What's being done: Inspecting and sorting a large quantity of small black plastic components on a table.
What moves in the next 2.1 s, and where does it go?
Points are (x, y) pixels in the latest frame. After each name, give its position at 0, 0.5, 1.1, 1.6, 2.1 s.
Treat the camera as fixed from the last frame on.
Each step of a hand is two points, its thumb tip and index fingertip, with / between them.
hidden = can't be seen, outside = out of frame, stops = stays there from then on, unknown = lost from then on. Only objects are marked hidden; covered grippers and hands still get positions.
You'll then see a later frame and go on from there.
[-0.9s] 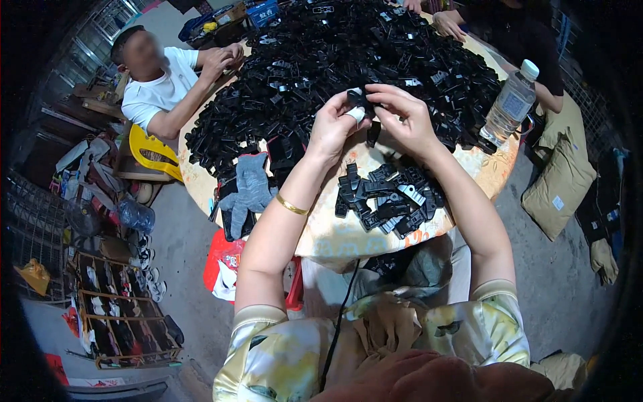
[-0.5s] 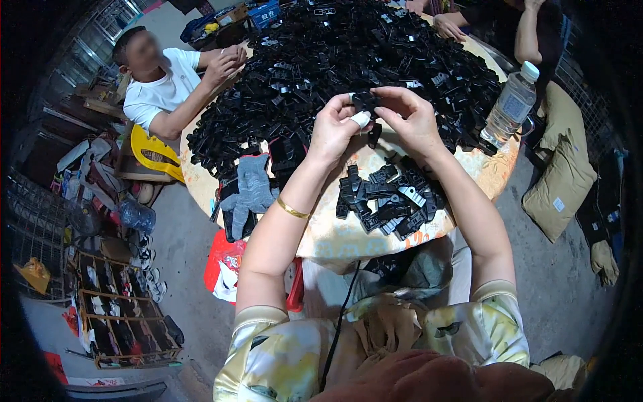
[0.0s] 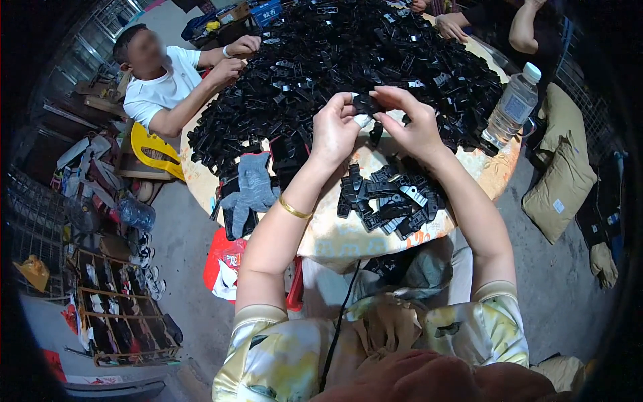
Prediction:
small black plastic clip: (367, 105) (362, 103) (412, 193) stops
small black plastic clip: (376, 134) (376, 134) (377, 129) (364, 110) (367, 108)
left hand: (365, 116)/(361, 99) (361, 103)/(359, 87) (382, 136)/(380, 127) (360, 113)/(359, 97) (362, 110)/(363, 93)
right hand: (380, 114)/(379, 85) (383, 105)/(383, 79) (383, 114)/(379, 109) (371, 115)/(366, 103) (376, 109)/(371, 102)

